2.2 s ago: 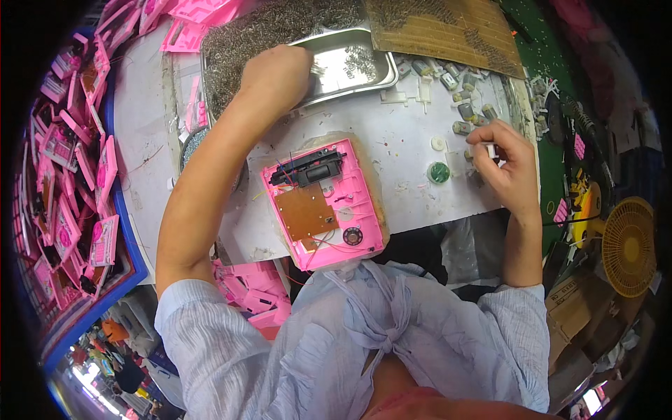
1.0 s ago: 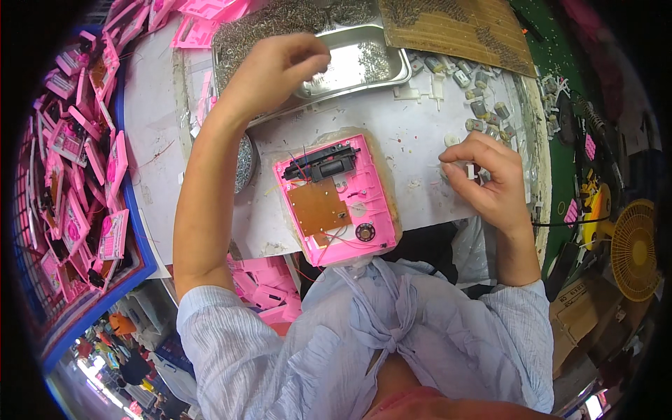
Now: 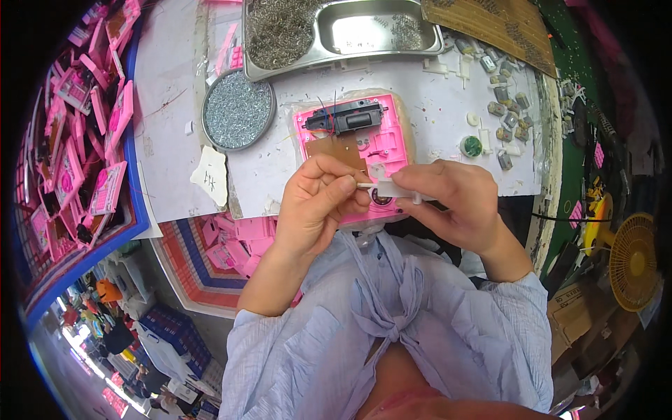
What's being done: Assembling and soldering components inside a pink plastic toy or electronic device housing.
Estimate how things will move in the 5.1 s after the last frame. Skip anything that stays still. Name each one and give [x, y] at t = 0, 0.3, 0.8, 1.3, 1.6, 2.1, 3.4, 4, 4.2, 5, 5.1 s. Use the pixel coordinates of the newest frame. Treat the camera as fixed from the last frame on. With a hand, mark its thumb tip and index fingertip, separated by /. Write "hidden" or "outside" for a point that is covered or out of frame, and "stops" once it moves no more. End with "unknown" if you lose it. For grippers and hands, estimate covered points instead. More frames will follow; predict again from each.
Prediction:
white plastic latch piece: [393, 189] [424, 209] [464, 184] [473, 183] [464, 178] [387, 170] stops
metal coil spring: [363, 185] [393, 183] [435, 181] [445, 178] [434, 175] [370, 170] hidden hidden hidden hidden hidden
small silver motor: hidden hidden hidden hidden hidden hidden [444, 55] [478, 175] [514, 197] [526, 192] [525, 195]
left hand: [340, 179]/[341, 170] [364, 207]/[365, 185] [391, 162]/[387, 155] [390, 170]/[386, 164] [383, 177]/[384, 169] [355, 160]/[353, 154] [369, 180]/[373, 168] [476, 190]/[479, 174] [506, 210]/[514, 191] [485, 8]/[482, 6] [485, 7]/[478, 5]
right hand: [402, 203]/[397, 175] [424, 220]/[422, 196] [464, 195]/[457, 169] [471, 193]/[466, 168] [464, 188]/[459, 163] [408, 177]/[403, 165] [452, 64]/[455, 54] [480, 194]/[483, 175] [534, 220]/[527, 199] [534, 221]/[531, 182] [534, 221]/[531, 181]

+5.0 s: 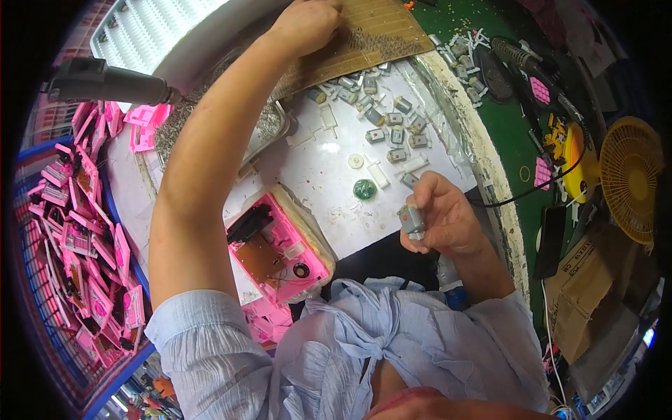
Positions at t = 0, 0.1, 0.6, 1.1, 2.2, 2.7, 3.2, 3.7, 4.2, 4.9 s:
small silver motor: [412, 219] [413, 222] [400, 180] [381, 180] [306, 267] [302, 281] [304, 268] [294, 226] [286, 227] hidden
thin purple wire: hidden hidden hidden hidden [226, 226] [226, 226] [226, 226] [248, 252] [253, 258] [239, 275]
left hand: [332, 31]/[331, 30] [335, 28]/[330, 29] [334, 15]/[331, 18] [296, 212]/[299, 204] [309, 281]/[292, 268] [300, 286]/[290, 284] [275, 276]/[255, 266] [274, 264]/[268, 256] [279, 276]/[269, 269] [259, 270]/[248, 267]
right hand: [432, 245]/[420, 202] [432, 246]/[420, 201] [399, 207]/[396, 158] [389, 188]/[374, 169] [313, 282]/[294, 246] [319, 286]/[299, 282] [320, 268]/[299, 265] [306, 227]/[292, 217] [295, 224]/[284, 217] [259, 255]/[247, 255]

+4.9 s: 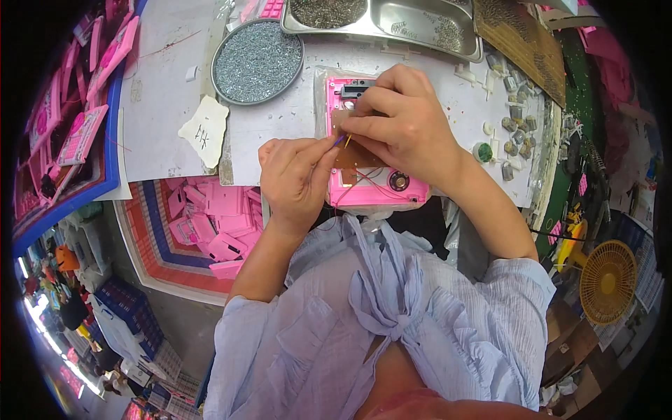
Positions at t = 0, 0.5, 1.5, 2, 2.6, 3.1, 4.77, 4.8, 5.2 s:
black soldering iron: hidden hidden hidden hidden [543, 202] [473, 205] [480, 198] [479, 198] [473, 191]
thin purple wire: [339, 140] [342, 135] hidden hidden hidden hidden hidden hidden [401, 128]
thin yellow wire: [348, 141] [357, 137] [398, 136] [398, 135] [397, 134] [397, 133] [395, 132] [396, 131] hidden
left hand: [332, 152]/[332, 139] [329, 144]/[326, 143] [390, 144]/[392, 137] [408, 140]/[409, 134] [399, 141]/[401, 135] [396, 141]/[400, 133] [399, 136]/[397, 131] stops
right hand: [358, 135]/[352, 124] [365, 136]/[355, 121] [414, 148]/[418, 139] [593, 199]/[591, 191] [551, 220]/[549, 198] [450, 201]/[467, 185] [459, 196]/[478, 180] [459, 195]/[478, 179] [454, 190]/[472, 174]

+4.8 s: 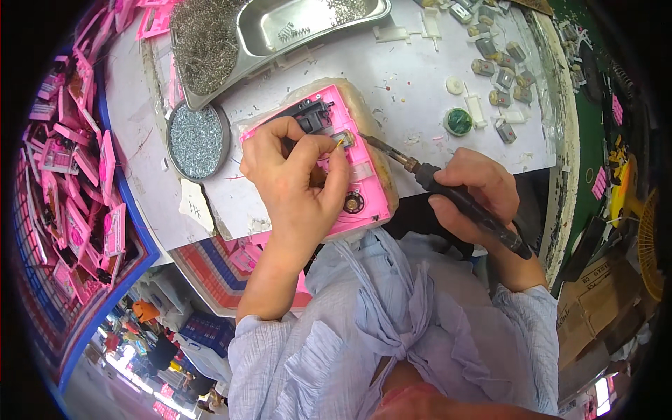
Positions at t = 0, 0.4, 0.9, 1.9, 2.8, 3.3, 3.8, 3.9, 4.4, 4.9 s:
black soldering iron: [454, 194] [444, 188] [440, 186] [463, 195] [441, 180] [344, 119] [307, 121] [306, 120] [302, 128] [328, 160]
thin purple wire: hidden [337, 142] [338, 142] hidden [313, 150] hidden hidden hidden hidden hidden
thin yellow wire: [339, 144] hidden hidden hidden [316, 143] hidden hidden hidden hidden hidden
short red and black wire pair: hidden hidden hidden hidden [280, 157] [298, 144] [292, 146] [289, 148] [285, 144] [306, 142]
left hand: [336, 152]/[328, 150] [338, 153]/[331, 144] [339, 151]/[332, 144] [340, 149]/[331, 143] [261, 179]/[256, 176] [295, 149]/[293, 139] [297, 155]/[302, 148] [297, 156]/[303, 150] [286, 151]/[291, 145] [300, 154]/[290, 150]
right hand: [429, 196]/[440, 174] [421, 192]/[430, 168] [417, 191]/[424, 168] [441, 197]/[453, 173] [425, 190]/[437, 163] [321, 138]/[296, 85] [293, 146]/[263, 98] [293, 147]/[260, 103] [295, 146]/[258, 109] [323, 178]/[295, 149]

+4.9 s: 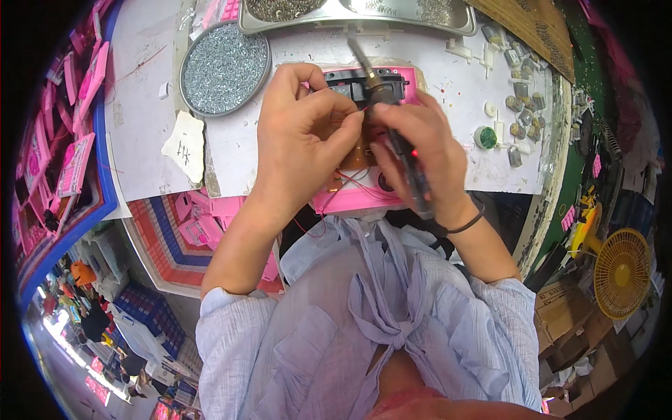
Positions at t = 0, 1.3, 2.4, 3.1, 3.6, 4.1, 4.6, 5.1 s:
black soldering iron: [394, 131] [442, 172] [457, 162] [450, 156] [452, 155] [488, 175] [511, 176] [446, 142]
short red and black wire pair: [364, 108] [360, 105] [361, 107] [361, 105] [361, 105] [358, 104] [347, 108] [347, 108]
thin red speaker wires: [368, 189] [368, 189] [368, 189] [368, 189] [368, 189] [368, 189] [368, 189] [400, 143]
left hand: [351, 118]/[345, 110] [352, 114]/[344, 109] [353, 119]/[345, 114] [352, 116]/[344, 114] [352, 112]/[343, 111] [353, 113]/[345, 114] [363, 144]/[360, 126] [383, 147]/[380, 138]
right hand: [371, 148]/[374, 108] [423, 168]/[429, 153] [441, 160]/[440, 143] [435, 155]/[433, 139] [436, 155]/[434, 137] [472, 175]/[484, 157] [495, 178]/[511, 159] [422, 153]/[432, 112]

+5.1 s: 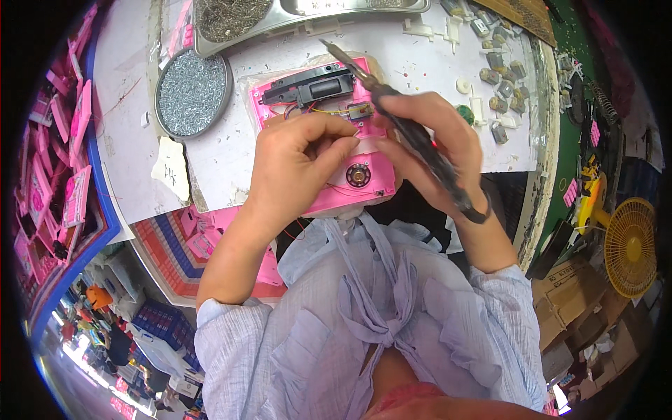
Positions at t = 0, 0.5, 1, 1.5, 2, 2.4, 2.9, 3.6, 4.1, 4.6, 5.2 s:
black soldering iron: [407, 128] [397, 138] [455, 204] [443, 200] [464, 201] [455, 200] [446, 198] [536, 187] [623, 170] hidden hidden
thin red speaker wires: [360, 138] [361, 139] [356, 166] [358, 165] [357, 165] [356, 166] [359, 168] hidden hidden [355, 190] [351, 172]
left hand: [349, 143]/[345, 135] [348, 148]/[346, 141] [344, 165]/[348, 156] [345, 170]/[347, 159] [345, 169]/[348, 157] [342, 172]/[350, 160] [340, 174]/[350, 159] [337, 174]/[350, 159] [299, 175]/[297, 153] [334, 176]/[345, 156] [326, 178]/[342, 161]
right hand: [387, 143]/[383, 100] [381, 143]/[374, 114] [436, 204]/[433, 190] [425, 201]/[421, 186] [451, 206]/[452, 188] [442, 205]/[441, 189] [433, 204]/[430, 187] [536, 196]/[539, 169] [624, 144]/[625, 142] [397, 190]/[405, 177] [369, 167]/[384, 160]

